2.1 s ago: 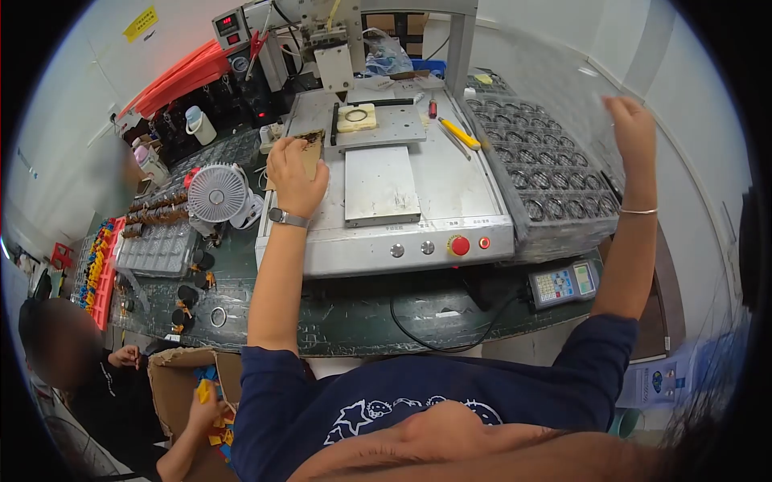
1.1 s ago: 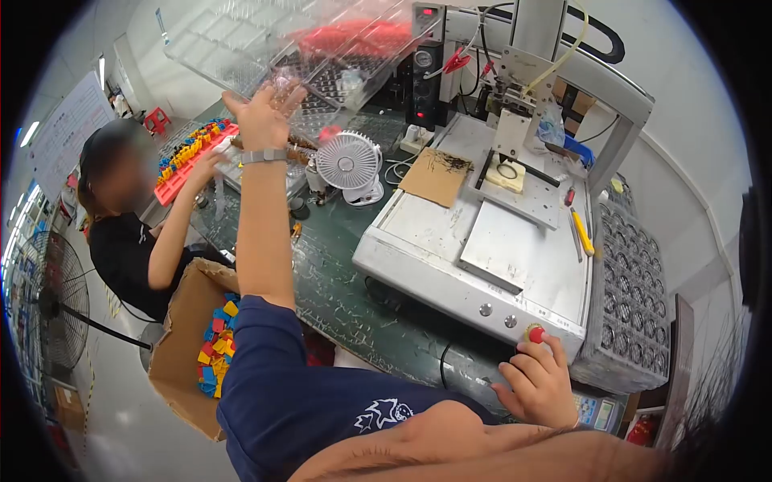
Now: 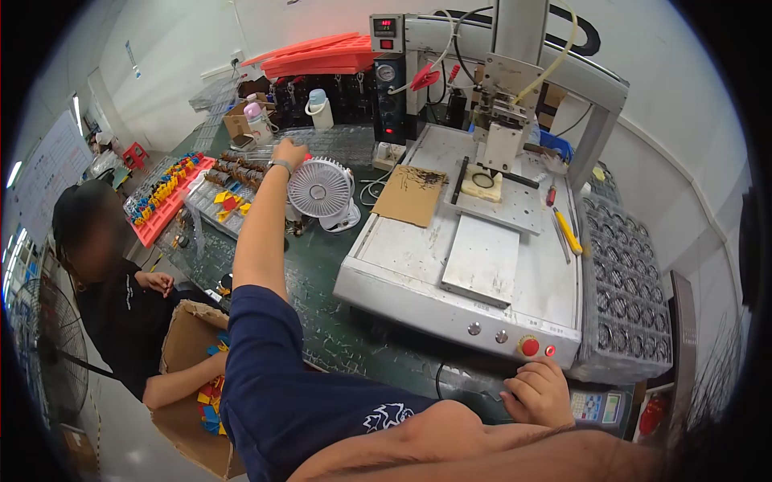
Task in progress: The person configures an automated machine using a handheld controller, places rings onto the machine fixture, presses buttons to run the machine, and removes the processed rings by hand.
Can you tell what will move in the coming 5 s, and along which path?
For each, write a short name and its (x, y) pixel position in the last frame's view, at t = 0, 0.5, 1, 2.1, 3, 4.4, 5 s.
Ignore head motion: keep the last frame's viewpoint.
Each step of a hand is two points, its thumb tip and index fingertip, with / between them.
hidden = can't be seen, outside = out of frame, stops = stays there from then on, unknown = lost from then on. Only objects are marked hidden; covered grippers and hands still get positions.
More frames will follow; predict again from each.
metal ring: (482, 180) (482, 180) (482, 180) (482, 180) (479, 204) (456, 184) (462, 190)
bunch of metal rings: hidden hidden hidden (669, 333) (535, 197) hidden (524, 226)
left hand: (304, 147)/(288, 140) (495, 199)/(504, 159) (453, 188)/(432, 154) (455, 189)/(440, 157) (475, 207)/(471, 178) (462, 200)/(425, 145) (467, 207)/(405, 140)
right hand: (505, 393)/(511, 386) (593, 353)/(607, 346) (620, 339)/(625, 348) (667, 330)/(675, 332) (532, 199)/(532, 196) (472, 217)/(478, 203) (462, 220)/(479, 188)

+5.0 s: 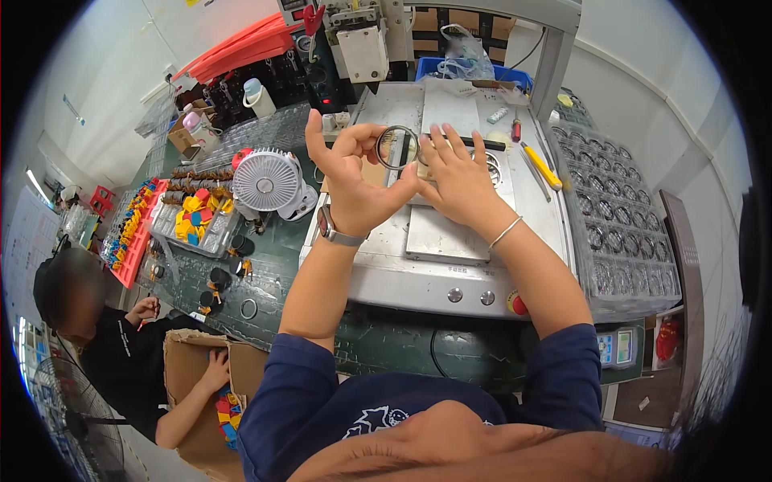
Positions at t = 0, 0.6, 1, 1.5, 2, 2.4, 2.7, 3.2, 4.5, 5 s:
metal ring: (397, 147) (320, 189) (272, 310) (266, 308) (260, 307) stops
bunch of metal rings: (495, 170) (495, 170) (495, 170) (495, 170) (495, 170) (495, 170) (479, 137) (482, 135) (485, 141) (479, 137)
left hand: (408, 166)/(311, 110) (334, 200)/(259, 180) (276, 306)/(245, 296) (278, 292)/(254, 283) outside outside (397, 474)/(434, 474) (432, 456)/(470, 455) (395, 224)/(384, 198) (393, 226)/(385, 200)
right hand: (412, 179)/(425, 139) (451, 206)/(450, 175) (545, 308)/(562, 285) (548, 309)/(560, 288) (546, 309)/(558, 288) (501, 153)/(508, 141) (482, 128)/(491, 119) (477, 143)/(481, 124) (480, 143)/(487, 125) (481, 131)/(493, 121)

